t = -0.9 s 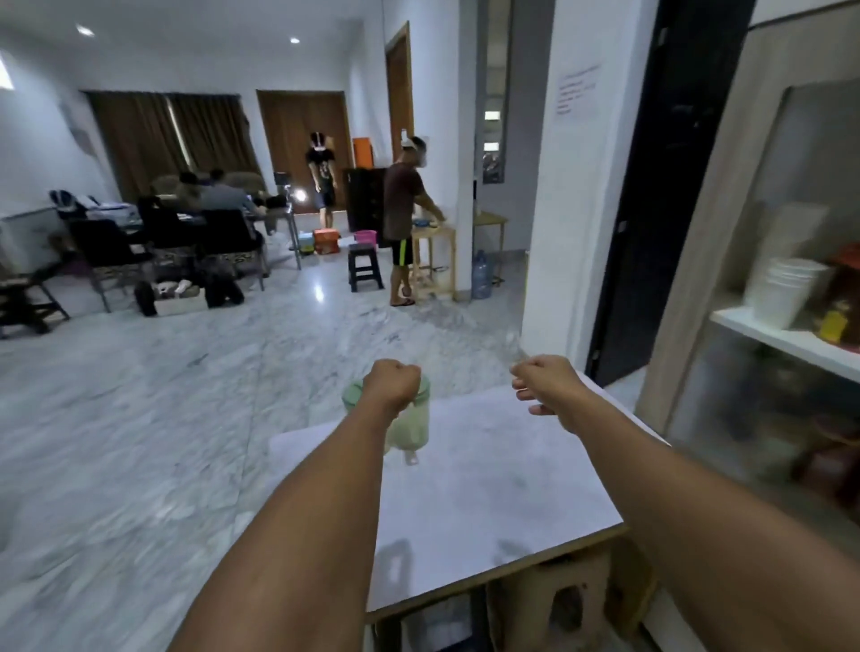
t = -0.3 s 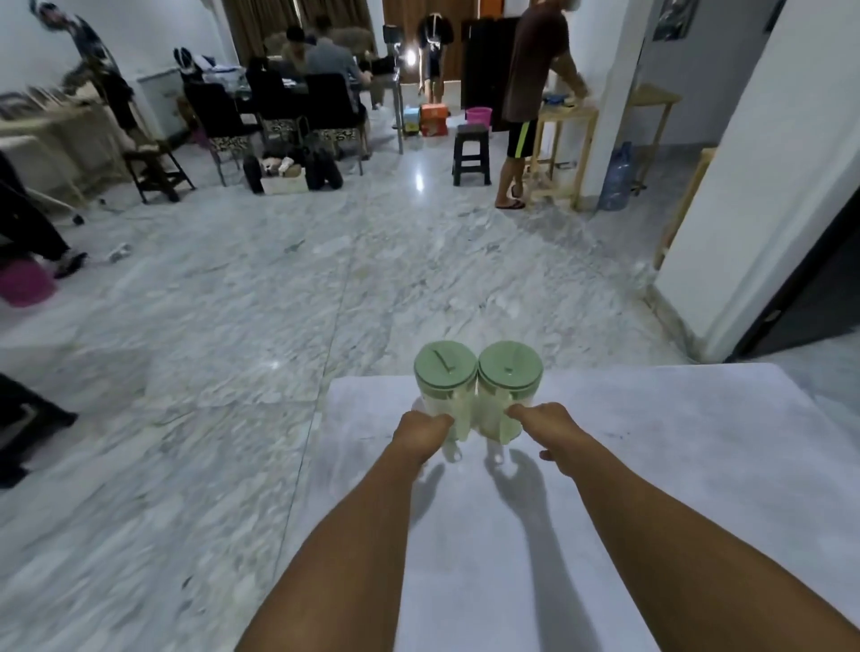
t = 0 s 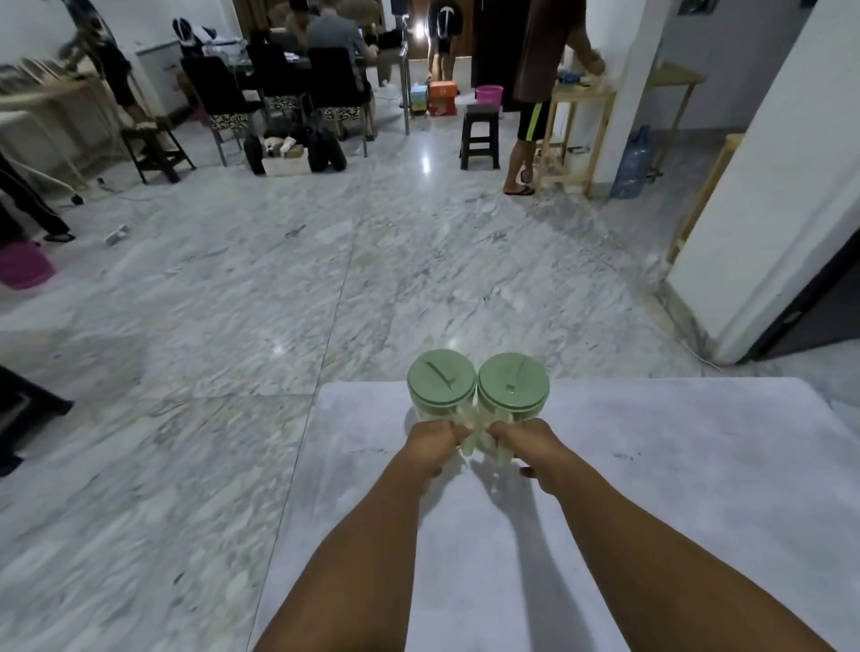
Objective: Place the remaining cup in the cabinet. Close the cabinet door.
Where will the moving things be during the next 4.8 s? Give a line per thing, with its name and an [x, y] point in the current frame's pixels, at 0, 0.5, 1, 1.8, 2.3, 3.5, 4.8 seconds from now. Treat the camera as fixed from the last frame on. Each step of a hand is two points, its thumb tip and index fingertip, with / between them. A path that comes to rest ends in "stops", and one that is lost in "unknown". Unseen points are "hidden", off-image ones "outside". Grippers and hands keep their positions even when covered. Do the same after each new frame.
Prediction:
translucent green lidded cup: [442, 399] [464, 502] outside hidden hidden hidden hidden
translucent green lidded cup: [512, 401] [573, 471] outside hidden hidden hidden hidden
left hand: [473, 426]/[468, 435] [471, 429]/[483, 451] outside unknown
right hand: [488, 426]/[494, 436] [560, 433]/[577, 454] unknown

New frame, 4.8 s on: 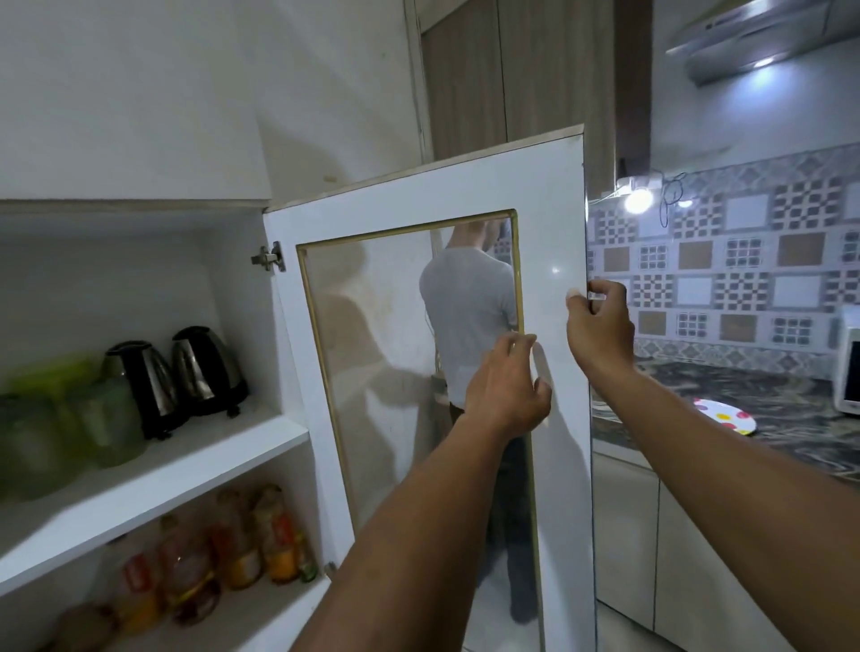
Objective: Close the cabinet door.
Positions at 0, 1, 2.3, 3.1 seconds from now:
wood-framed glass cabinet door: [437, 410] [212, 512] [122, 413] [126, 434]
left hand: [551, 380]/[532, 330] [160, 443]/[138, 391] outside outside
right hand: [577, 292]/[583, 289] [166, 348]/[148, 378] outside outside

